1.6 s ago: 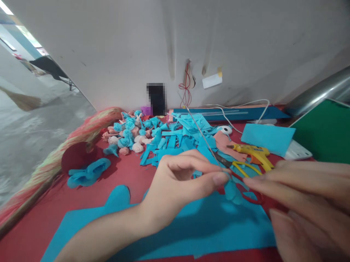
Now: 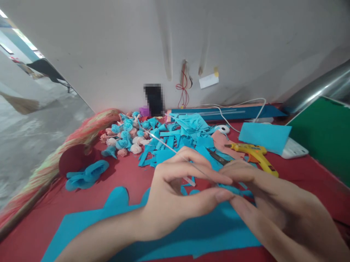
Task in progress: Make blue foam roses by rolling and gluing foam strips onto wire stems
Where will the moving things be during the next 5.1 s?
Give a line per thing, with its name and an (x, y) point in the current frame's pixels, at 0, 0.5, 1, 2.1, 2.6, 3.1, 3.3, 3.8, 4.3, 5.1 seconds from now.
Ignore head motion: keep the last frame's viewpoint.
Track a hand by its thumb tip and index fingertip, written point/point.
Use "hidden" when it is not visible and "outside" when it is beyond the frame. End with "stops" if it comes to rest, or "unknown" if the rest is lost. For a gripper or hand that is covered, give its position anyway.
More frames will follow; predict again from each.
blue foam rose on a wire stem: (233, 190) (235, 188) (235, 186) hidden (217, 169) (251, 147) (254, 141) (248, 162) (233, 176) (222, 187)
left hand: (236, 197)/(243, 186) (238, 204)/(247, 188) (234, 203)/(238, 182) unknown
right hand: (216, 192)/(210, 182) (227, 187)/(220, 189) (228, 194)/(225, 190) (191, 221)/(199, 243) (189, 217)/(213, 256) (225, 191)/(223, 213) (229, 186)/(231, 211) (220, 180)/(212, 193) (217, 167)/(200, 164) (213, 175)/(204, 180)

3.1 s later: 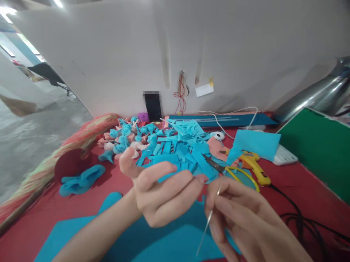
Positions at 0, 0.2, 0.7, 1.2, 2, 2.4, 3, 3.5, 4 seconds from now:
blue foam rose on a wire stem: (234, 155) (236, 150) (233, 168) (221, 181) (210, 191) (215, 192) (211, 178) (217, 183) (219, 178)
left hand: (202, 175)/(196, 181) (191, 158)/(200, 163) (197, 161)/(188, 174) (200, 170)/(196, 179) (197, 182)/(216, 189) (207, 186)/(231, 170) (210, 187)/(227, 149) (208, 186)/(209, 185) (196, 179)/(199, 171)
right hand: (211, 194)/(209, 215) (214, 190)/(216, 213) (209, 185)/(202, 197) (209, 173)/(192, 169) (203, 180)/(196, 185) (207, 184)/(203, 196) (205, 187)/(198, 196) (203, 184)/(204, 201) (198, 187)/(192, 190)

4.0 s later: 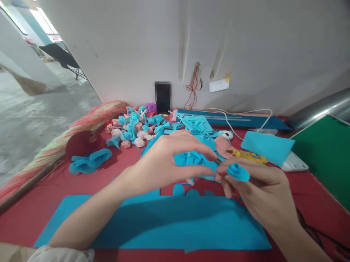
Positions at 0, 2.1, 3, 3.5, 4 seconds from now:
blue foam rose on a wire stem: (238, 172) hidden (253, 205) (262, 184) (255, 176)
blue foam petal: (178, 190) (179, 187) (243, 179) (242, 178) (236, 173)
left hand: (213, 171)/(217, 163) (179, 182)/(178, 184) (240, 170)/(248, 150) (232, 183)/(253, 155) (227, 170)/(242, 161)

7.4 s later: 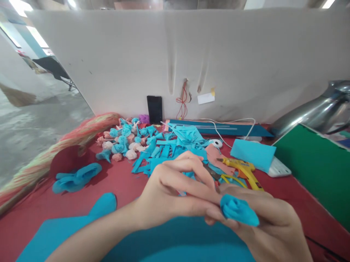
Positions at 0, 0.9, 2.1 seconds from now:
blue foam rose on a wire stem: (236, 210) (233, 198) (210, 171)
left hand: (229, 221)/(248, 216) (228, 212)/(234, 208) (207, 179)/(201, 191)
right hand: (207, 212)/(207, 220) (209, 210)/(214, 226) (271, 154)/(266, 153)

